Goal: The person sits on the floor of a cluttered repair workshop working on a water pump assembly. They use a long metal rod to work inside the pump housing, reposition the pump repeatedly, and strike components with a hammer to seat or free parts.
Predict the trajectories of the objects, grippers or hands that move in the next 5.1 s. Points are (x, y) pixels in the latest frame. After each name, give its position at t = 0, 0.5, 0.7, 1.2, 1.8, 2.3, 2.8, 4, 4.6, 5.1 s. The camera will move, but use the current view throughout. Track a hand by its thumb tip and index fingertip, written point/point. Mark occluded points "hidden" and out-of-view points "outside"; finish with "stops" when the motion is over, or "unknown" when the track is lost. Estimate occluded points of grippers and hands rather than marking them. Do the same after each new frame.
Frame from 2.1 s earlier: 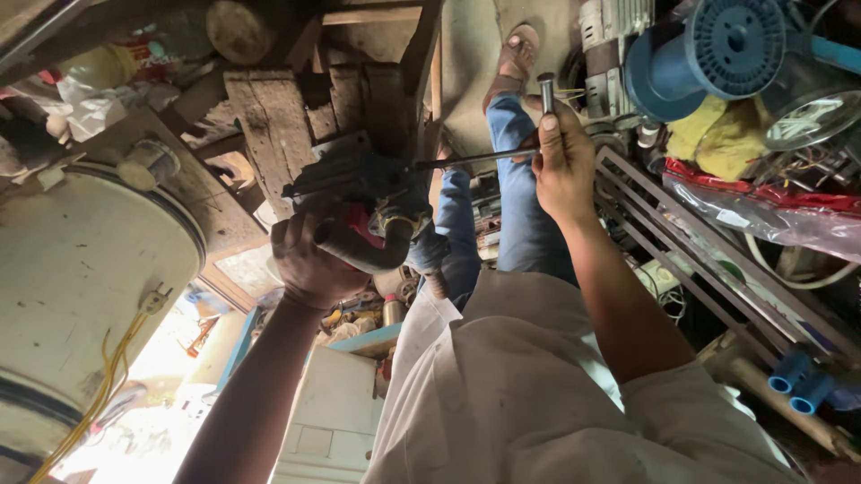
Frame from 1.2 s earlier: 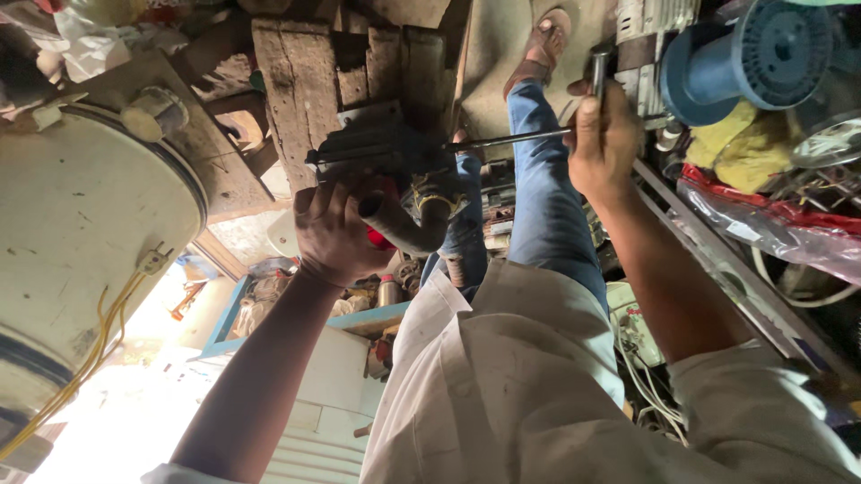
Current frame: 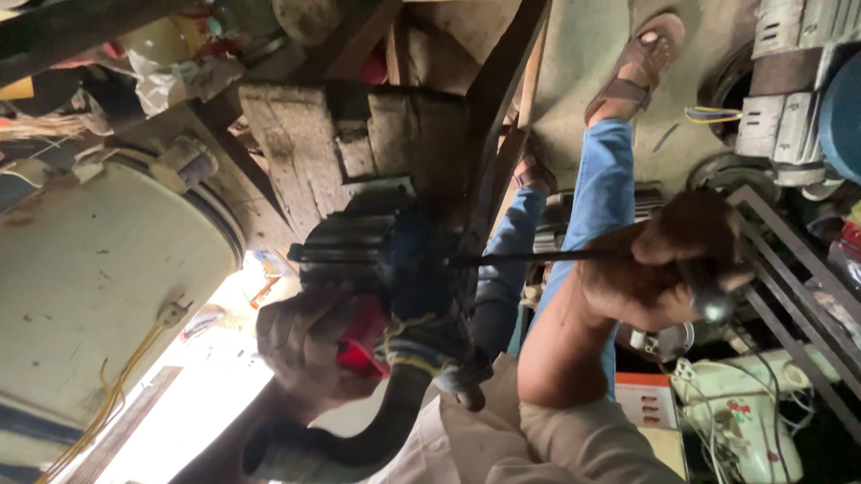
metal T-handle socket wrench: (579, 255) (583, 243) (592, 233) (606, 187) (627, 164) (731, 140) (641, 105) (653, 83) (629, 119) (632, 150)
water pump with red terminal box and bent pipe: (383, 296) (373, 297) (377, 297) (411, 247) (388, 301) stops
left hand: (395, 338)/(352, 304) (398, 326)/(360, 288) (399, 327)/(372, 285) (420, 282)/(393, 227) (463, 401)/(390, 416) (600, 145)/(596, 147) (536, 111)/(524, 57) (593, 116)/(580, 82) (544, 116)/(500, 44) (507, 138)/(504, 107)
right hand: (734, 297)/(654, 259) (693, 274)/(648, 200) (664, 274)/(637, 228) (666, 205)/(671, 161) (679, 171)/(658, 158) (701, 146)/(689, 129) (703, 99)/(697, 75) (754, 42)/outside (695, 79)/(637, 87) (691, 168)/(669, 170)

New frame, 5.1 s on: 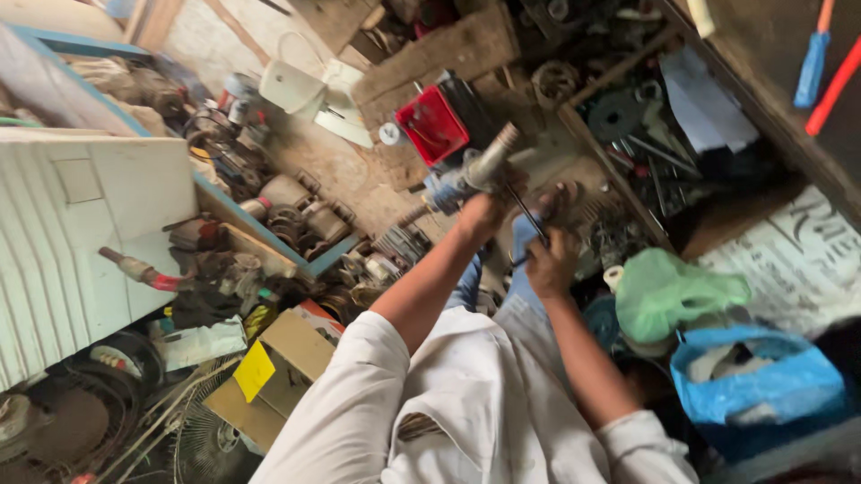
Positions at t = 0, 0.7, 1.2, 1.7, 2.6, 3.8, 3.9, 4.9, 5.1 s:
metal T-handle socket wrench: (530, 218) (518, 223) (528, 227) (516, 233) (512, 224) (515, 226) (515, 224) (536, 213) (534, 218)
left hand: (510, 165)/(518, 156) (496, 169)/(504, 155) (495, 167)/(505, 156) (484, 168)/(497, 152) (488, 173)/(498, 157) (487, 175)/(492, 174) (489, 175)/(495, 173) (519, 153)/(526, 153) (520, 158)/(526, 157)
right hand: (529, 246)/(529, 237) (537, 257)/(562, 241) (546, 249)/(572, 231) (530, 255)/(550, 235) (522, 252)/(533, 245) (521, 262)/(524, 260) (524, 262)/(529, 263) (527, 255)/(547, 245) (519, 253)/(540, 244)

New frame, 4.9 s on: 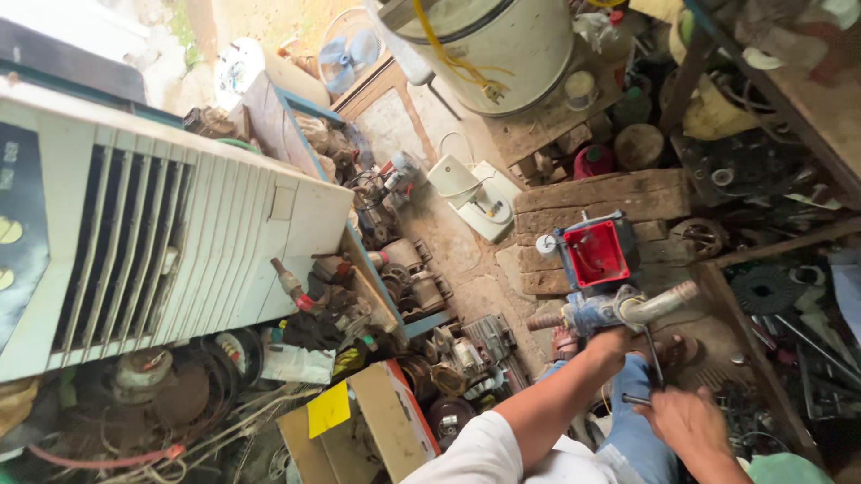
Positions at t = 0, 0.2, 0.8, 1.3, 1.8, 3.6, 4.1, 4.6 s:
metal T-handle socket wrench: (657, 366) (653, 370) (655, 380) (678, 355) (705, 242) (593, 348) (576, 341) (591, 348)
water pump with red terminal box and bent pipe: (603, 276) (603, 276) (603, 276) (603, 276) (603, 276) (582, 270) (584, 276) (585, 282)
left hand: (661, 304)/(669, 306) (660, 308)/(665, 309) (630, 305)/(633, 295) (629, 318)/(635, 308) (673, 308)/(682, 287) (569, 253)/(572, 225) unknown
right hand: (637, 407)/(663, 405) (627, 401)/(653, 400) (643, 441)/(673, 429) (651, 343)/(669, 316) (645, 277)/(651, 265) (635, 369)/(612, 362) (615, 363)/(590, 357) (626, 366)/(609, 359)

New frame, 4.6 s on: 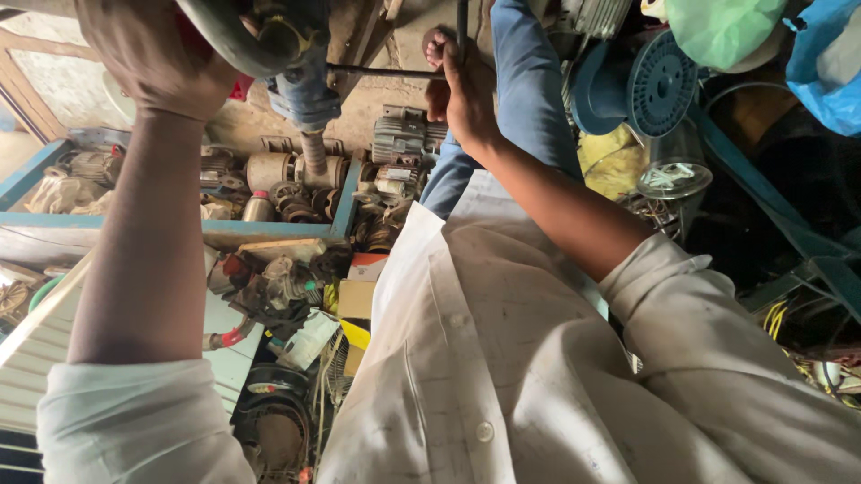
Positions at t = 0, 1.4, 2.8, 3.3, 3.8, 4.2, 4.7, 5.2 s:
metal T-handle socket wrench: (406, 74) (389, 92) (436, 55) (432, 26) (434, 20) (441, 21) (444, 20) (450, 23)
water pump with red terminal box and bent pipe: (276, 43) (259, 26) (220, 22) stops
left hand: (241, 35)/outside (242, 29)/(200, 5) (386, 42)/(379, 27) (350, 4)/outside outside outside outside outside
right hand: (449, 47)/(435, 57) (420, 111)/(395, 108) (484, 64)/(476, 34) (479, 46)/(473, 25) (473, 22)/(459, 2) (471, 32)/outside (466, 45)/(451, 12) (474, 35)/outside

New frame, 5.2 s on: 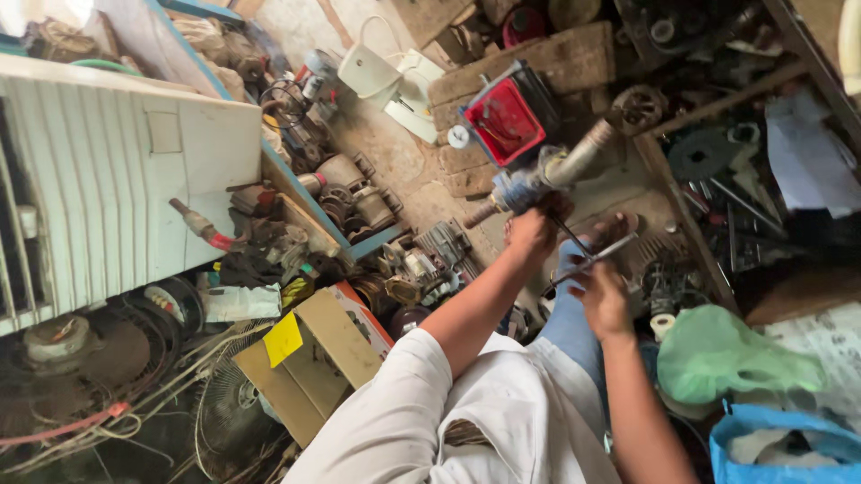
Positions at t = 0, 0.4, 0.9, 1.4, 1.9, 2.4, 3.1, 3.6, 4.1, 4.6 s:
metal T-handle socket wrench: (579, 245) (575, 241) (577, 239) (563, 248) (550, 241) (532, 245) (542, 246) (540, 249) (543, 258) (543, 249)
left hand: (553, 186)/(558, 180) (547, 183)/(551, 188) (539, 186)/(542, 187) (537, 203)/(540, 196) (510, 194)/(514, 188) (497, 203)/(499, 195) (507, 213)/(521, 211) (503, 213)/(520, 208) (505, 211)/(526, 206) (507, 205)/(529, 199)
right hand: (585, 262)/(597, 238) (593, 263)/(586, 258) (577, 278)/(586, 253) (592, 260)/(580, 242) (568, 261)/(567, 246) (552, 269)/(549, 255) (559, 281)/(573, 271) (554, 281)/(566, 268) (556, 280)/(561, 267) (558, 278)/(572, 269)

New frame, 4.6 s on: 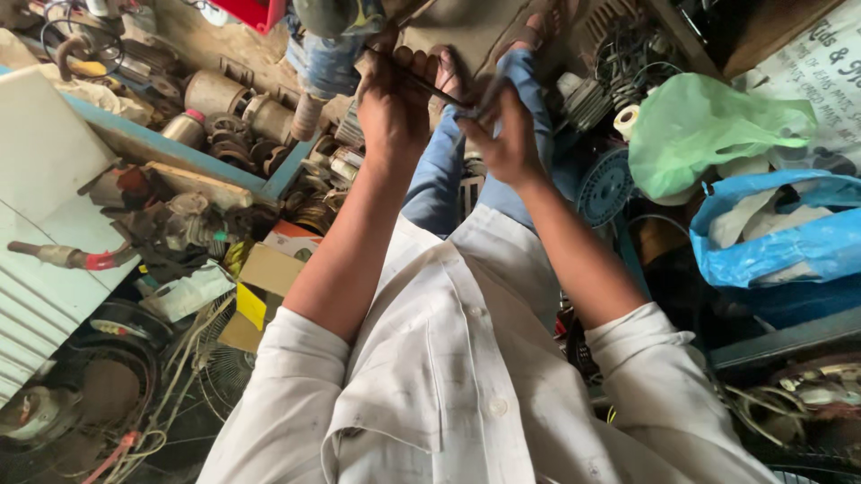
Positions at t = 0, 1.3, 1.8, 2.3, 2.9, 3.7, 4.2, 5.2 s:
metal T-handle socket wrench: (439, 93) (464, 94) (458, 92) (452, 78) (444, 44) (443, 48) (444, 38) (438, 51)
water pump with red terminal box and bent pipe: (312, 27) (312, 27) (312, 27) (312, 27) (312, 27) (312, 27) (312, 27) (283, 14)
left hand: (369, 53)/(394, 30) (384, 37)/(398, 30) (388, 41)/(395, 17) (373, 62)/(372, 43) (361, 67)/(362, 54) (362, 70)/(370, 60) (368, 72)/(371, 60) outside
right hand: (469, 122)/(482, 103) (516, 114)/(530, 93) (482, 121)/(474, 117) (495, 106)/(483, 100) (472, 82)/(460, 76) (466, 77)/(449, 37) (467, 31)/(438, 19) (510, 30)/(476, 51)

